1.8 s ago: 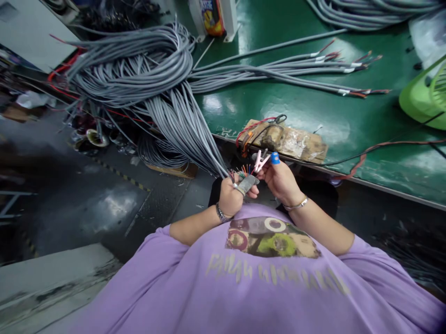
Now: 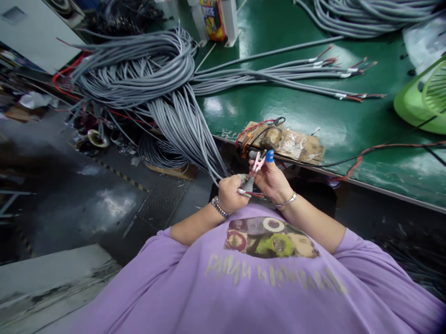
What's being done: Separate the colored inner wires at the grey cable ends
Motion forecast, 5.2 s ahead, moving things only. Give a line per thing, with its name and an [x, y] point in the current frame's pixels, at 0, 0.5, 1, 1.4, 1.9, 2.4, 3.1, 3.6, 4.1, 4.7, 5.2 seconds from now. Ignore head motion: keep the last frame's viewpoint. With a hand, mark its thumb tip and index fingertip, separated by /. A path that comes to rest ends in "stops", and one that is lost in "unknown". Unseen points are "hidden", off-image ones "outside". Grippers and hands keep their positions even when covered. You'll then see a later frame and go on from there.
bundle of grey cables with colored wire ends: [179, 117] [179, 119] [174, 129] [175, 133] [174, 136] [176, 129] [178, 125] stops
left hand: [251, 187]/[248, 183] [246, 179]/[244, 186] [248, 182]/[251, 181] [254, 189]/[255, 179] [268, 213]/[262, 209] [259, 201]/[254, 198] [261, 199]/[252, 198] [246, 185]/[245, 192] [257, 192]/[251, 201] [251, 188]/[247, 197] [250, 187]/[246, 197]
right hand: [267, 146]/[258, 160] [276, 156]/[264, 167] [275, 176]/[272, 182] [261, 204]/[262, 193] [258, 204]/[263, 199] [255, 189]/[259, 188] [251, 187]/[255, 187] [250, 194]/[256, 194] [253, 188]/[256, 186] stops

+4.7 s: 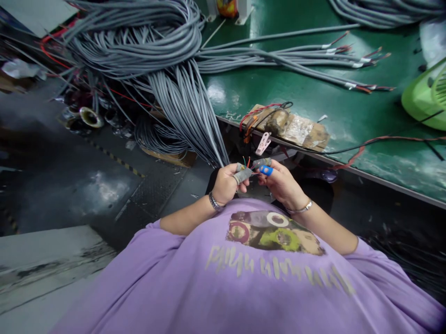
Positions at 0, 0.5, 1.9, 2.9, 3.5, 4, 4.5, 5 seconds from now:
bundle of grey cables with colored wire ends: [183, 93] [183, 93] [183, 92] [185, 83] stops
left hand: [252, 170]/[246, 180] [251, 170]/[246, 180] [251, 169]/[245, 180] [252, 161]/[245, 168] [255, 162]/[248, 169] [255, 164]/[246, 172] [258, 163]/[249, 170] [259, 167]/[248, 176]
right hand: [259, 169]/[259, 167] [256, 170]/[258, 170] [255, 165]/[256, 164] [271, 137]/[262, 153] [275, 127]/[259, 144] [269, 134]/[259, 145] [274, 130]/[262, 143] [276, 128]/[258, 144]

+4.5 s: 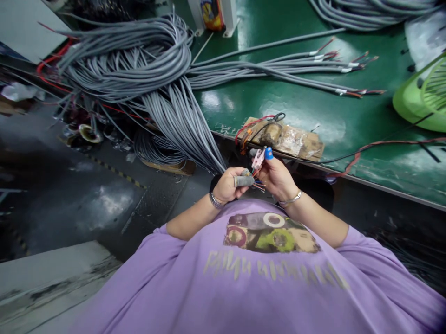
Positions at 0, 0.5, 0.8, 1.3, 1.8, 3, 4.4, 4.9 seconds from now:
right hand: [269, 144]/[258, 156] [271, 142]/[255, 158] [268, 146]/[255, 157] [267, 145]/[256, 156] [267, 147]/[258, 155] [267, 147]/[259, 156] [277, 145]/[255, 158] [273, 150]/[259, 166]

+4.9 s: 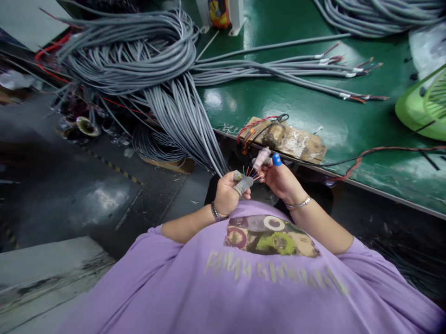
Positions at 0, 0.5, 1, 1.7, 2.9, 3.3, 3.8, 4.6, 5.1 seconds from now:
left hand: [251, 179]/[245, 184] [253, 173]/[245, 179] [251, 176]/[244, 183] [264, 196]/[253, 200] [248, 178]/[249, 185] [248, 177]/[249, 187] [243, 176]/[244, 182] [258, 177]/[251, 184] [255, 179]/[250, 187]
right hand: [276, 151]/[261, 166] [270, 145]/[258, 157] [278, 146]/[258, 162] [248, 185]/[253, 186] [249, 173]/[249, 175] [249, 176]/[252, 175] [251, 178]/[256, 180] [273, 146]/[259, 159] [269, 148]/[260, 160]

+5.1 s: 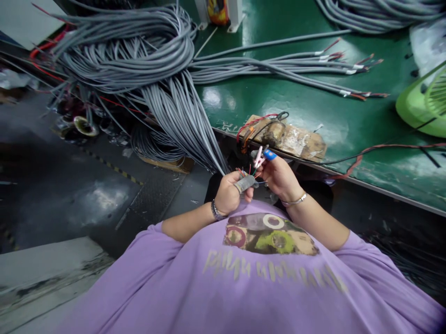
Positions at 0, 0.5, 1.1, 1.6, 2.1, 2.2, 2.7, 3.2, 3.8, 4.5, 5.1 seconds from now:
left hand: [254, 178]/[250, 186] [255, 171]/[249, 179] [251, 180]/[247, 187] [249, 181]/[248, 189] [255, 173]/[252, 182] [256, 171]/[252, 180] [256, 175]/[252, 183] [254, 175]/[251, 180] [256, 177]/[251, 183] [262, 188]/[253, 194] [263, 190]/[256, 196]
right hand: [269, 146]/[260, 158] [276, 140]/[256, 156] [261, 175]/[256, 178] [253, 177]/[255, 179] [272, 150]/[260, 163] [274, 150]/[262, 163] [279, 142]/[258, 156] [272, 150]/[265, 161] [277, 142]/[258, 157] [256, 177]/[255, 178] [253, 179]/[255, 180]

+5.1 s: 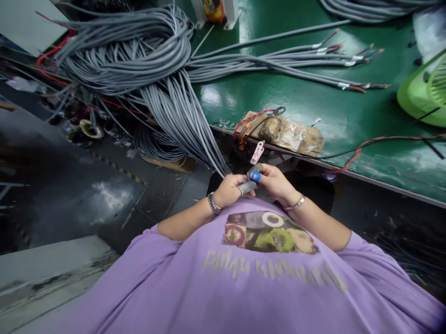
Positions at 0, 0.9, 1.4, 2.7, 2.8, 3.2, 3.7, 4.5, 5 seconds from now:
left hand: [260, 186]/[253, 192] [245, 175]/[246, 181] [245, 173]/[246, 181] [251, 172]/[246, 180] [250, 175]/[246, 182] [247, 167]/[244, 174] [252, 169]/[247, 178] [245, 168]/[238, 172] [246, 170]/[239, 176]
right hand: [250, 175]/[252, 176] [254, 168]/[258, 173] [252, 175]/[257, 176] [274, 136]/[255, 156] [275, 136]/[254, 155] [263, 139]/[256, 155] [265, 141]/[255, 153] [269, 143]/[258, 155] [266, 135]/[255, 151]

